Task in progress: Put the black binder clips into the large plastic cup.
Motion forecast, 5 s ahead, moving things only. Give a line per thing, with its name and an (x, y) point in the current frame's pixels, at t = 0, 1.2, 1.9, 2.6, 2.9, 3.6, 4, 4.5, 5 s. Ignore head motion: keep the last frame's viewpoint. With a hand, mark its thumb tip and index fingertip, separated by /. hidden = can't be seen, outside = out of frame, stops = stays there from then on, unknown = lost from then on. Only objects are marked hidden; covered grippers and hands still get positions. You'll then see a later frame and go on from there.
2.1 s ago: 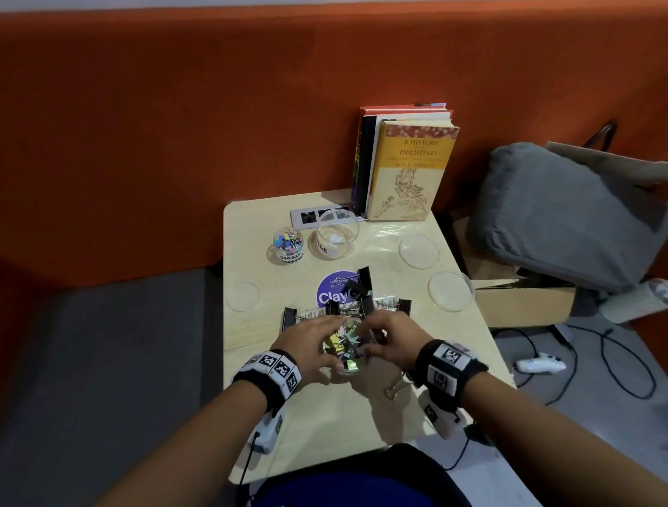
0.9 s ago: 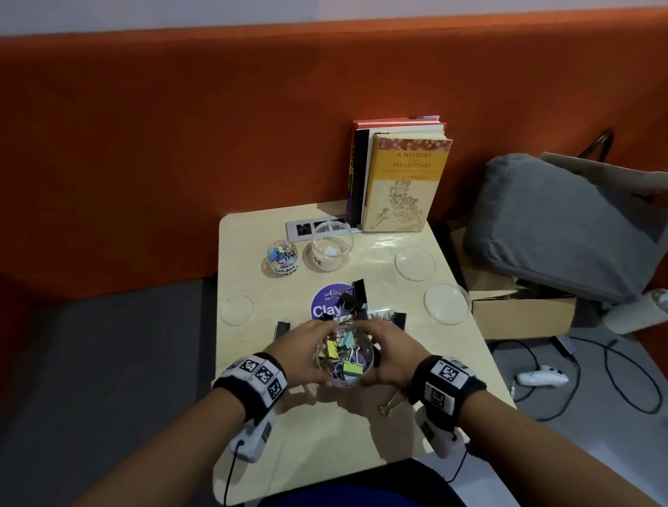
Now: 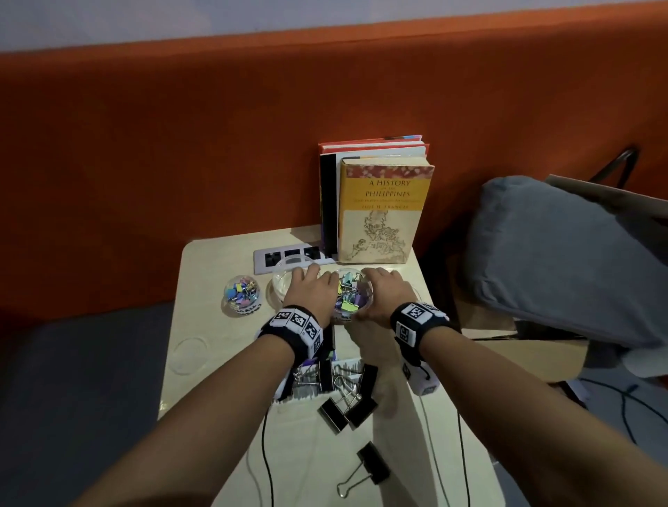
large clear plastic cup: (289, 282) (276, 330) (267, 465) (277, 471) (277, 467) (284, 463) (288, 466) stops
black binder clip: (228, 389) (228, 389) (228, 389) (231, 408) (238, 445) (253, 492) stops
black binder clip: (372, 463) (372, 463) (372, 463) (372, 463) (371, 464) (371, 467) (370, 468) (373, 466) (387, 476)
left hand: (329, 304)/(331, 274) (266, 355)/(268, 329) (245, 479)/(263, 402) (226, 408)/(232, 397) (261, 437)/(267, 415) (275, 488)/(292, 404) (290, 492)/(303, 404) stops
right hand: (353, 315)/(365, 275) (283, 357)/(307, 291) outside/(283, 415) outside/(298, 415) (275, 506)/(297, 410) (309, 487)/(322, 409) (354, 482)/(356, 453) (361, 479)/(366, 453) (374, 501)/(370, 470)

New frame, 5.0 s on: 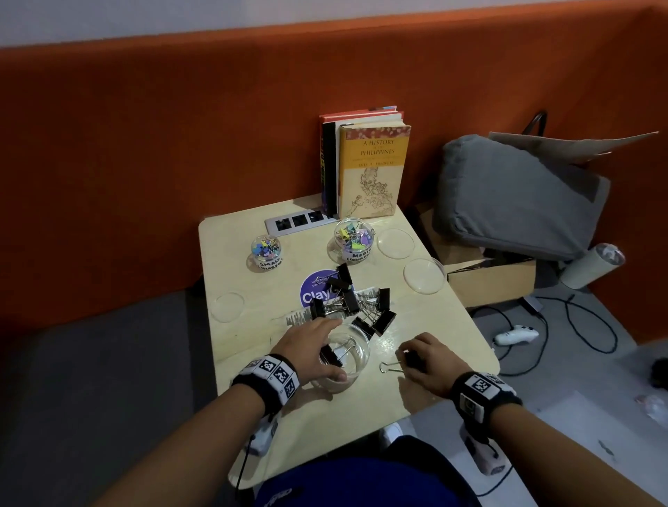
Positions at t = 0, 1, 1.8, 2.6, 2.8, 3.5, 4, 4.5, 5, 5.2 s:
large clear plastic cup: (341, 356) (338, 361) (336, 354) (335, 351) stops
black binder clip: (413, 361) (357, 351) (347, 351) hidden hidden hidden hidden hidden hidden hidden
black binder clip: (362, 327) (362, 327) (355, 322) (345, 346) hidden hidden hidden hidden hidden hidden
black binder clip: (384, 322) hidden hidden hidden (379, 305) (389, 325) (376, 315) (336, 348) hidden hidden
left hand: (347, 375)/(340, 317) (347, 374)/(341, 316) (341, 374)/(327, 317) (341, 376)/(322, 320) (338, 372)/(320, 315) stops
right hand: (408, 374)/(401, 357) (362, 366)/(356, 331) (370, 338)/(348, 318) (342, 354)/(326, 319) (368, 310)/(364, 291) (382, 339)/(388, 319) (375, 332)/(373, 311) (348, 358)/(334, 329) (386, 313)/(380, 286) (388, 320)/(385, 302)

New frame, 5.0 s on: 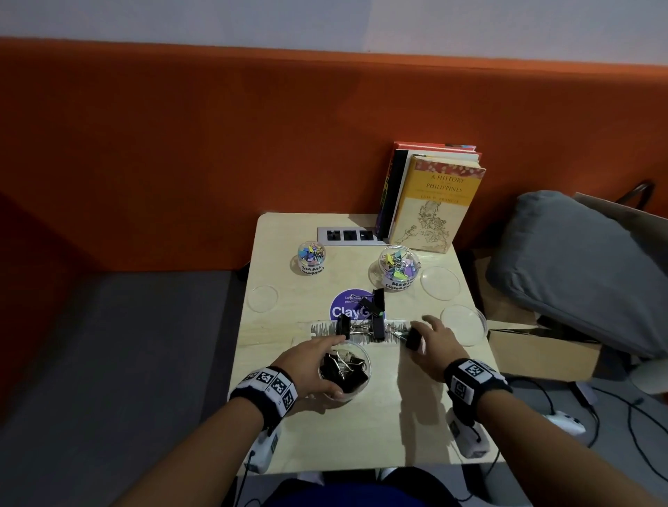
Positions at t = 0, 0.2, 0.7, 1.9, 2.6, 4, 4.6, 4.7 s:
large clear plastic cup: (344, 371) (345, 371) (345, 370) (331, 365) (331, 365) (365, 395) (363, 374) (362, 371)
black binder clip: (413, 339) (413, 346) (414, 342) (341, 362) hidden hidden hidden hidden
black binder clip: (378, 328) (378, 328) (378, 328) (378, 338) (369, 362) (369, 362) hidden hidden
black binder clip: (343, 326) (343, 326) (343, 326) (343, 326) (376, 325) (385, 304) stops
left hand: (343, 392)/(345, 332) (342, 392)/(344, 332) (343, 392)/(344, 333) (331, 386)/(328, 328) (331, 385)/(329, 327) (334, 337)/(349, 332) (317, 276)/(317, 274) (307, 255)/(308, 254)
right hand: (412, 351)/(413, 322) (412, 359)/(413, 340) (407, 350)/(421, 327) (384, 345)/(378, 332) (400, 325)/(402, 321) (371, 425)/(365, 355) (365, 404)/(362, 340) (365, 401)/(362, 337)

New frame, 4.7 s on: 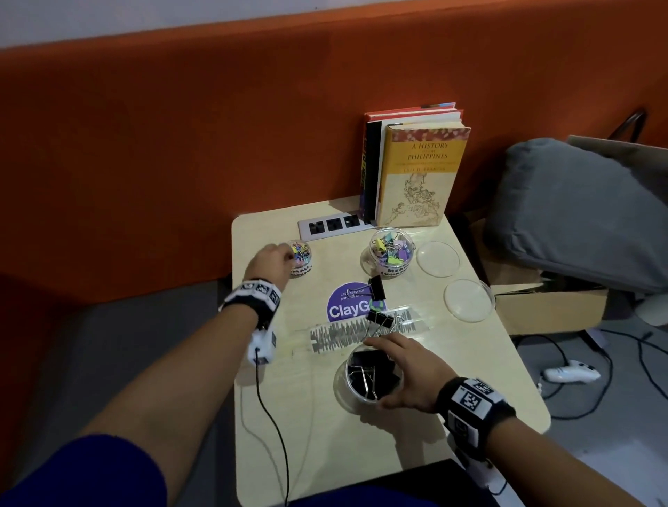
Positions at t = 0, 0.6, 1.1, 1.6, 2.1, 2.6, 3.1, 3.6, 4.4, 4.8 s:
large clear plastic cup: (372, 376) (371, 374) (411, 388) (408, 387) (398, 375) (399, 380) (398, 379) (400, 376) (399, 390) (399, 390)
black binder clip: hidden hidden (385, 322) (345, 328) (372, 336) (404, 356) (406, 368) (404, 367) (411, 367) (411, 371)
left hand: (291, 259)/(291, 257) (295, 268)/(295, 253) (374, 331)/(391, 313) (341, 315)/(338, 315) (368, 318)/(366, 325) (387, 336)/(393, 339) (383, 351)/(387, 352) (383, 362)/(390, 355) (389, 353)/(393, 359) (392, 363)/(396, 369)
right hand: (380, 409)/(365, 339) (379, 408)/(367, 337) (418, 422)/(409, 348) (416, 420)/(405, 345) (398, 406)/(394, 332) (407, 356)/(405, 349) (405, 410)/(403, 336) (406, 403)/(403, 336) (411, 370)/(416, 363) (418, 374)/(419, 373)

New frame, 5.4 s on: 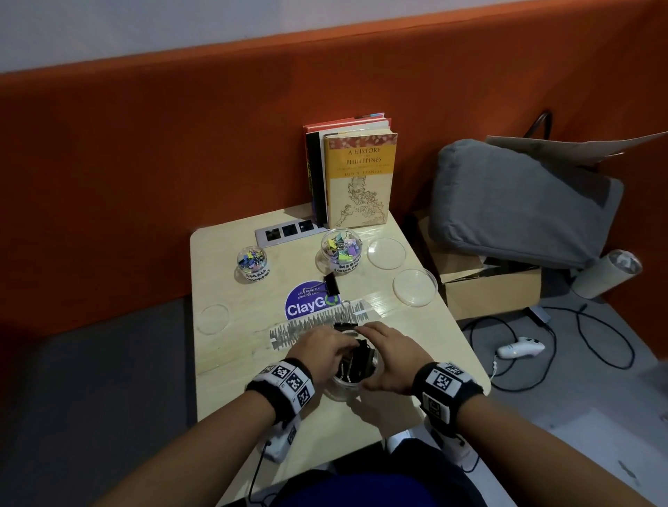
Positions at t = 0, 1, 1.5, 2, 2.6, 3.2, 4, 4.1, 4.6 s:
large clear plastic cup: (353, 366) (365, 352) (352, 351) (333, 348) (334, 346) (331, 356) stops
black binder clip: (345, 326) (326, 330) (318, 331) (320, 311) (333, 332) (336, 338) stops
left hand: (347, 344)/(357, 338) (337, 325)/(347, 310) (306, 334)/(305, 330) (305, 327)/(308, 325) (325, 348)/(332, 313) (323, 333)/(332, 328) (321, 343)/(315, 336) (321, 346)/(319, 329) (326, 344)/(323, 317)
right hand: (360, 386)/(354, 325) (374, 374)/(374, 316) (361, 371)/(362, 314) (343, 368)/(342, 311) (342, 368)/(337, 312) (338, 354)/(334, 319) (341, 350)/(336, 320) (340, 348)/(337, 320) (334, 345)/(341, 324)

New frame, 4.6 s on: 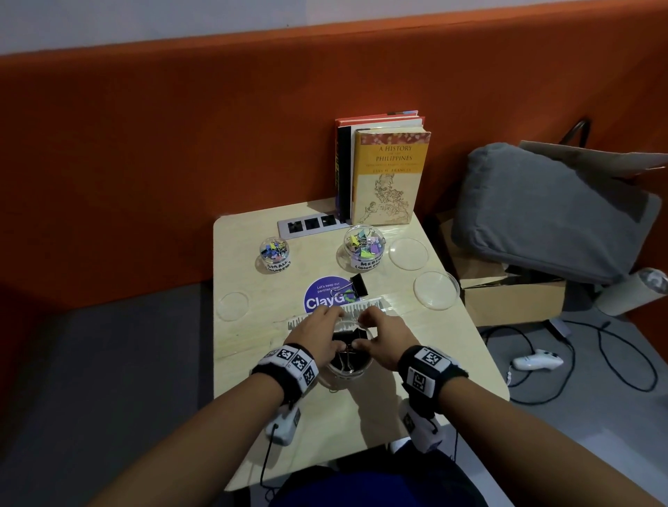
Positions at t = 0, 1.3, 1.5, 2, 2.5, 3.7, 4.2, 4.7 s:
large clear plastic cup: (350, 356) (319, 346) (319, 346) (313, 346) (314, 348) (324, 349) stops
black binder clip: (359, 285) (364, 308) (373, 307) (329, 335) (315, 340) (325, 334) (322, 340) (316, 337)
left hand: (345, 340)/(344, 313) (324, 366)/(310, 312) (323, 364)/(308, 312) (297, 341)/(297, 312) (310, 354)/(305, 325) (325, 346)/(323, 321) (324, 350)/(315, 332) (321, 351)/(309, 330)
right hand: (354, 341)/(361, 321) (370, 317)/(364, 302) (375, 316)/(373, 309) (326, 352)/(321, 320) (313, 363)/(310, 329) (331, 345)/(330, 327) (331, 337)/(342, 336) (320, 335)/(338, 320)

